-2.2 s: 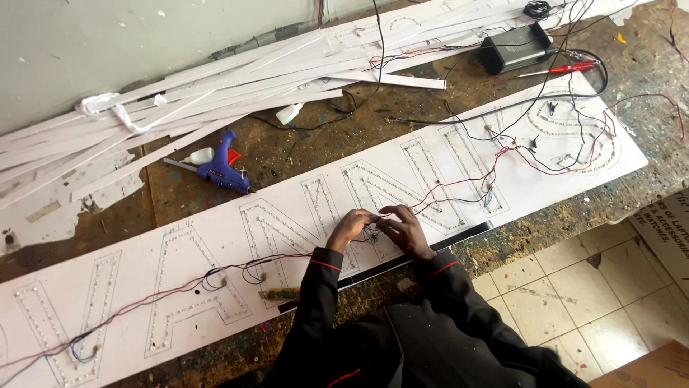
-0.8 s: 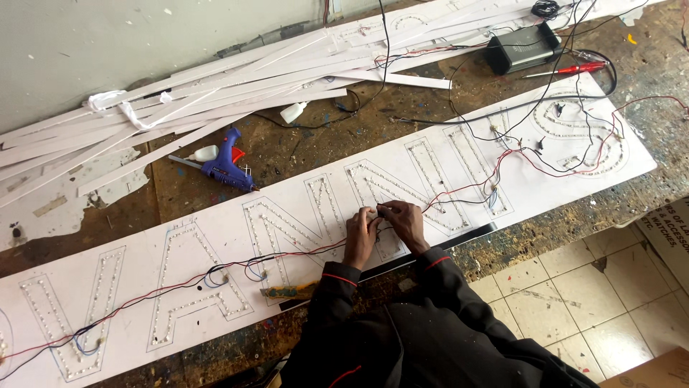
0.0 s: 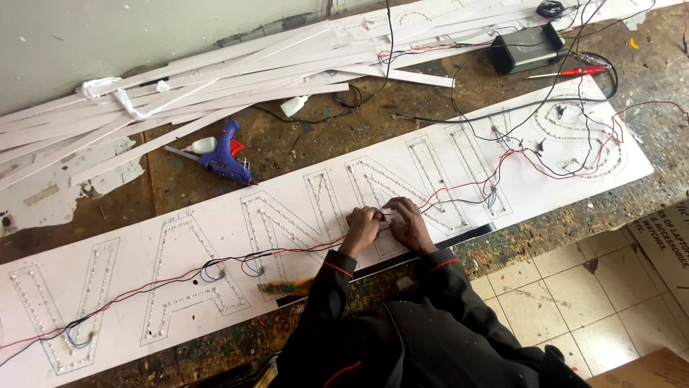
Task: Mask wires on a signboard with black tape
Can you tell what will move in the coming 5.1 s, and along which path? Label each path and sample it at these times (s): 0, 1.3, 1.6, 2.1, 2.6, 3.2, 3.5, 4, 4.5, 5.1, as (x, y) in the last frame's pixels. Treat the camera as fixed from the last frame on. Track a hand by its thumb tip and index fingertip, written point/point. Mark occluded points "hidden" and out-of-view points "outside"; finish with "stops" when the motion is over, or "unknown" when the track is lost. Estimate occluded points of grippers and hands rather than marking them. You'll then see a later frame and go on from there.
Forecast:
right hand: (390, 218)/(383, 205) (381, 206)/(384, 207) (376, 206)/(381, 207) (386, 203)/(389, 192) (384, 216)/(385, 213) (381, 210)/(388, 211) (384, 213)/(389, 212) (384, 215)/(382, 212) (385, 212)/(387, 225) (383, 216)/(383, 214)

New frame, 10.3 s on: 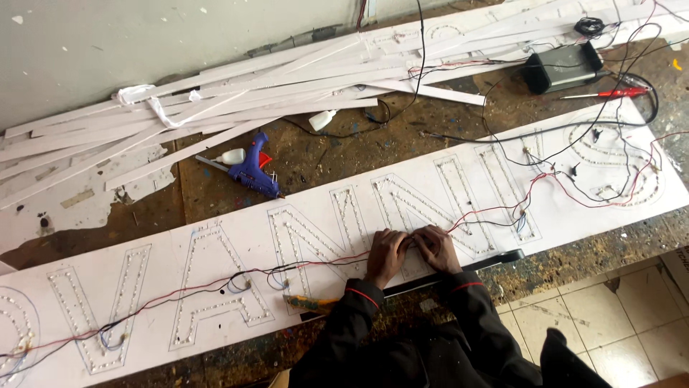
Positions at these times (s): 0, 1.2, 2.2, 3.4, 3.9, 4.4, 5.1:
red and black wires: (410, 237) (415, 237) (424, 253) (424, 254) (424, 255) (424, 259) (429, 255)
left hand: (415, 243)/(410, 240) (408, 237)/(409, 237) (411, 245)/(411, 242) (412, 250)/(411, 243) (412, 249)/(410, 246) (412, 250)/(408, 246) (439, 280)/(439, 279)

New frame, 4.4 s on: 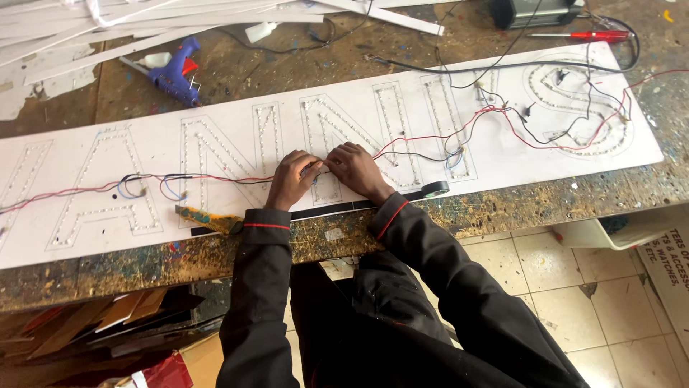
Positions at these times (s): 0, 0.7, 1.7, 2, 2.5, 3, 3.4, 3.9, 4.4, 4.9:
short piece of black tape: (334, 209) (348, 205) (346, 205) (348, 204) (336, 174) (336, 169) (329, 174) (332, 166) (331, 155) (339, 142)
left hand: (323, 164)/(322, 162) (349, 200)/(350, 201) (347, 200)/(346, 203) (353, 202)/(349, 200) (330, 172)/(330, 178) (331, 167)/(331, 171) (300, 150)/(307, 148) (316, 174)/(328, 159) (318, 176)/(322, 162) (321, 171)/(322, 171)
right hand: (324, 162)/(328, 160) (335, 154)/(336, 152) (335, 153)/(335, 151) (336, 152)/(336, 151) (345, 164)/(333, 168) (335, 165)/(323, 170) (329, 176)/(331, 179) (332, 170)/(335, 170) (333, 158)/(338, 166) (338, 142)/(345, 150)

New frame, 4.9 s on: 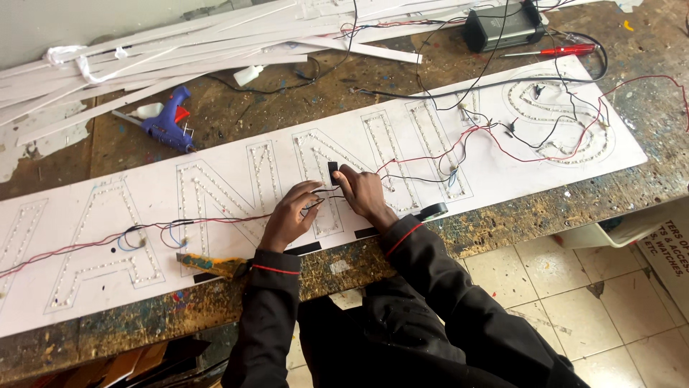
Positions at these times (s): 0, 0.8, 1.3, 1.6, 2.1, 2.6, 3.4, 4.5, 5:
red and black wires: (329, 190) (320, 185) (312, 185) stops
short piece of black tape: (334, 174) (332, 179) (318, 186) (320, 187) (320, 189) (321, 191) (322, 191) (323, 190) (320, 181)
left hand: (320, 204)/(320, 203) (312, 195)/(316, 192) (310, 189)/(311, 186) (311, 189)/(310, 185) (310, 190)/(306, 177) (310, 192)/(312, 183) (309, 191)/(314, 185) (314, 188)/(318, 182) (317, 189)/(320, 181)
right hand: (333, 174)/(341, 180) (335, 178)/(335, 176) (318, 184)/(321, 188) (318, 182)/(320, 183) (320, 185)/(318, 183) (321, 186)/(320, 185) (320, 185)/(319, 185) (328, 187)/(313, 178) (318, 182)/(314, 181)

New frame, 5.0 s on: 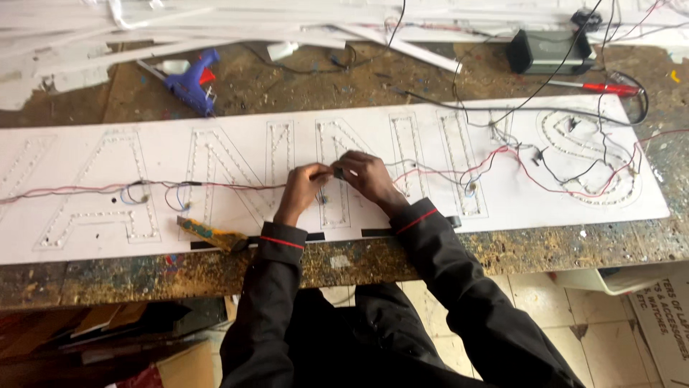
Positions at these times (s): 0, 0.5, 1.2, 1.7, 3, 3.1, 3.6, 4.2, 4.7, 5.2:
red and black wires: (333, 171) (337, 172) (340, 169) (338, 167) (335, 168) (336, 166) (339, 168) stops
left hand: (333, 179)/(337, 172) (334, 176)/(337, 172) (337, 175)/(337, 160) (335, 170)/(340, 169) (331, 168)/(341, 168) (331, 169)/(341, 166) (335, 171)/(343, 168) (344, 170)/(341, 167) (341, 166)/(345, 164) (336, 164)/(341, 170)
right hand: (336, 173)/(332, 171) (337, 161)/(334, 157) (340, 155)/(339, 152) (336, 151)/(339, 141) (341, 176)/(336, 170) (338, 172)/(335, 169) (339, 157)/(337, 153) (342, 154)/(343, 152) (343, 149)/(348, 134) (364, 172)/(344, 158)

